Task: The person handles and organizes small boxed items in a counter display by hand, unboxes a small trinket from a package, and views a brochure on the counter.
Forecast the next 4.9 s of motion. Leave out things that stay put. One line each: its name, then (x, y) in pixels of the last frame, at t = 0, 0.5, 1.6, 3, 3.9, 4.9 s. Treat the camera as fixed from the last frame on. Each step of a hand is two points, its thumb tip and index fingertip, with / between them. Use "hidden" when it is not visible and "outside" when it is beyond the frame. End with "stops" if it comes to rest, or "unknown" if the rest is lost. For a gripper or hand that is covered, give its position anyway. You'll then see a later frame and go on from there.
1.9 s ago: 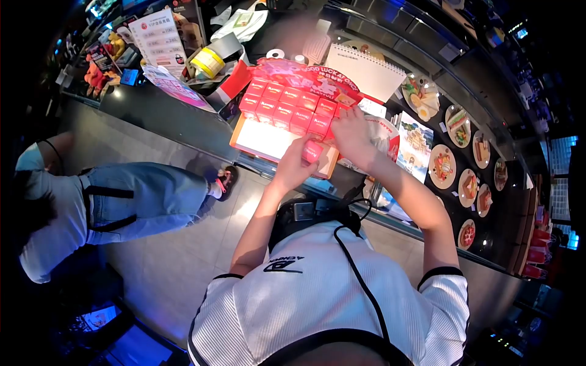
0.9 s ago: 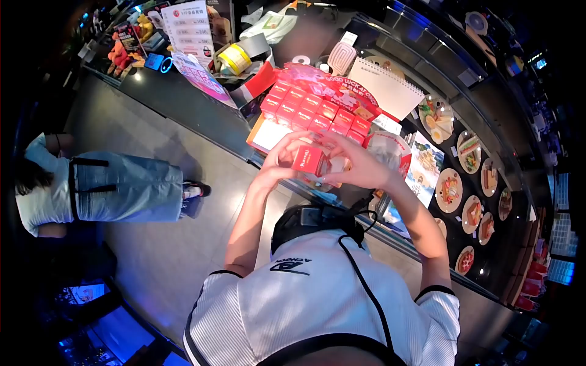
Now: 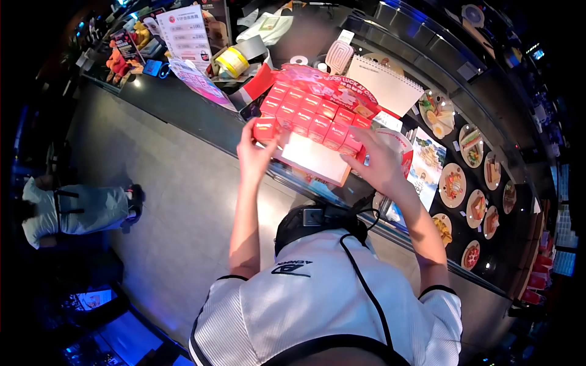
white and red paper tub: (394, 151) (394, 151) (394, 151) (403, 160) (417, 163) (417, 163)
clear zip bag with handwritten note: hidden hidden hidden (386, 172) (382, 161) (402, 165)
left hand: (279, 137)/(259, 119) (274, 127)/(258, 113) (264, 155)/(260, 158) (282, 161)/(276, 164) (287, 163)/(276, 165) (399, 161)/(400, 149)
right hand: (347, 159)/(353, 131) (391, 178)/(390, 170) (430, 198)/(424, 202) (410, 175)/(408, 179) (389, 156)/(387, 152) (411, 199)/(408, 197)

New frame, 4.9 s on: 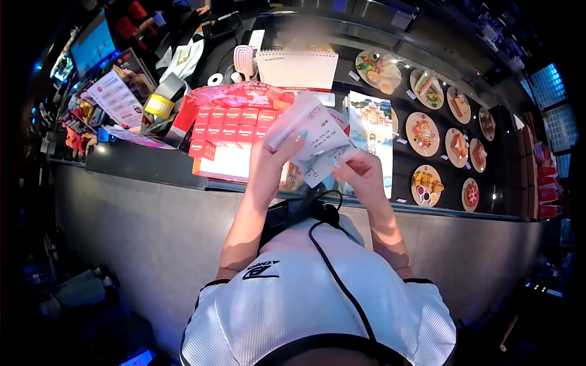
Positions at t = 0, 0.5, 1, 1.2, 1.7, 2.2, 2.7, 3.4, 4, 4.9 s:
clear zip bag with handwritten note: (309, 138) (306, 155) (291, 161) (292, 163) (300, 164) (257, 155) (225, 163) (266, 147) (291, 168) (254, 172)
second clear zip bag with white note: hidden hidden hidden hidden hidden hidden (313, 144) (328, 124) (305, 141) (249, 156)
left hand: (300, 136)/(303, 124) (293, 161)/(297, 148) (280, 161)/(282, 150) (281, 164)/(283, 151) (296, 190)/(303, 190) (251, 174)/(255, 166) (222, 178)/(226, 177) (257, 157)/(261, 145) (288, 150)/(285, 166) (237, 160)/(225, 146)
right hand: (335, 168)/(333, 167) (324, 176)/(316, 176) (312, 183)/(304, 183) (313, 185)/(306, 185) (331, 174)/(316, 181) (346, 140)/(333, 139) (332, 144)/(320, 131) (341, 121)/(334, 127) (317, 134)/(311, 138) (318, 140)/(301, 136)

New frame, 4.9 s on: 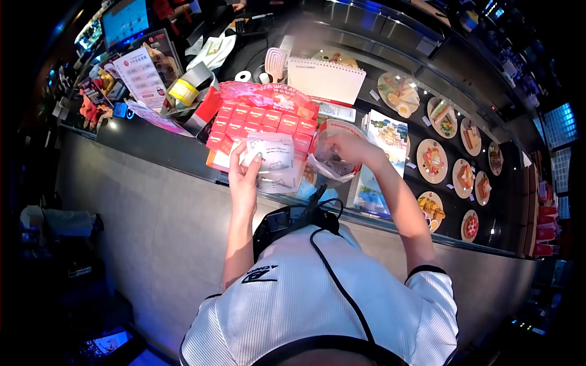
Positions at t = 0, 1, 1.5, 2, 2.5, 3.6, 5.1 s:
clear zip bag with handwritten note: (273, 172) (308, 183) (302, 166) (290, 157) (260, 157) (260, 159) (339, 151)
second clear zip bag with white note: (270, 156) (304, 164) (303, 150) (311, 138) (259, 145) (258, 150) (341, 148)
shiny holographic pouch: (333, 160) (323, 149) (322, 171) (314, 180) (365, 136) (329, 153) hidden
left hand: (259, 158)/(248, 142) (299, 166)/(303, 159) (295, 174)/(298, 165) (291, 171)/(301, 165) (255, 162)/(254, 151) (254, 159)/(256, 152) (337, 138)/(336, 127)
right hand: (336, 151)/(320, 145) (357, 147)/(332, 138) (340, 179)/(329, 175) (339, 202)/(322, 196) (373, 145)/(369, 143) (341, 150)/(342, 151) (379, 141)/(376, 134)

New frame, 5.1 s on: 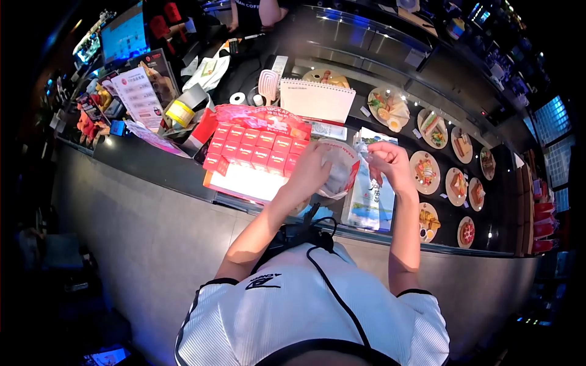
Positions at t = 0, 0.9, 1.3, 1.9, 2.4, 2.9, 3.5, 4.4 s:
small metal ring trinket: (364, 151) (278, 162) (274, 166) (274, 172) (277, 178) (266, 188) (322, 157) hidden
left hand: (329, 158)/(328, 146) (263, 168)/(272, 151) (261, 171)/(259, 150) (261, 176)/(259, 154) (262, 178)/(263, 157) (252, 188)/(256, 163) (317, 159)/(320, 153) (338, 160)/(341, 154)
right hand: (369, 159)/(366, 153) (294, 180)/(286, 169) (289, 186)/(282, 175) (290, 192)/(282, 180) (293, 199)/(288, 186) (287, 210)/(280, 193) (397, 198)/(394, 193) (413, 226)/(412, 223)

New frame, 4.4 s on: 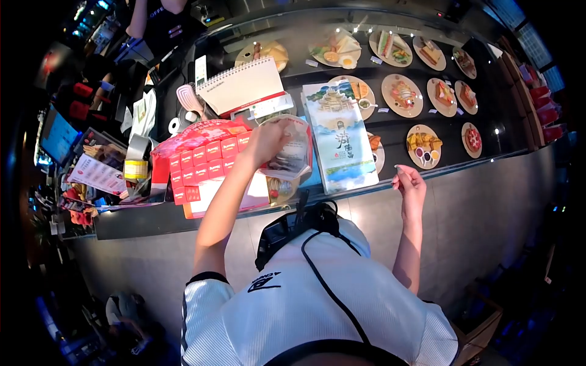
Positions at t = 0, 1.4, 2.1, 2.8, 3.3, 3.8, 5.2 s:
left hand: (286, 136)/(287, 129) (285, 149)/(285, 135) (291, 162)/(287, 163) (284, 142)/(284, 138) (277, 142)/(277, 137) (281, 144)/(282, 134) (262, 162)/(258, 171)
right hand: (400, 170)/(397, 167) (396, 158)/(391, 155) (392, 154)/(388, 151) (391, 158)/(388, 155) (392, 157)/(387, 153) (393, 159)/(388, 155) (311, 180)/(306, 163)

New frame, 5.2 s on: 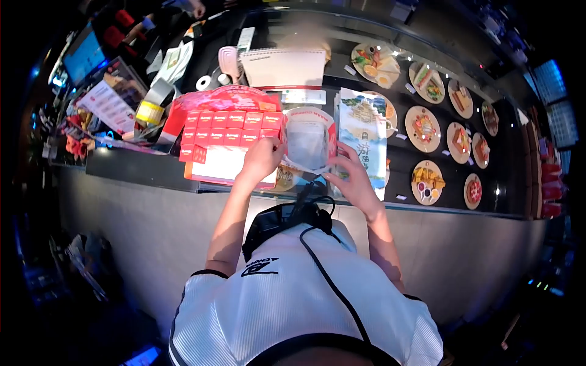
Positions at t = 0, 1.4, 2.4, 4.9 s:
white and red paper tub: (309, 140) (285, 187) stops
right hand: (327, 177)/(328, 159) (295, 140)/(288, 133) (340, 118)/(339, 101) (336, 128)/(335, 126)

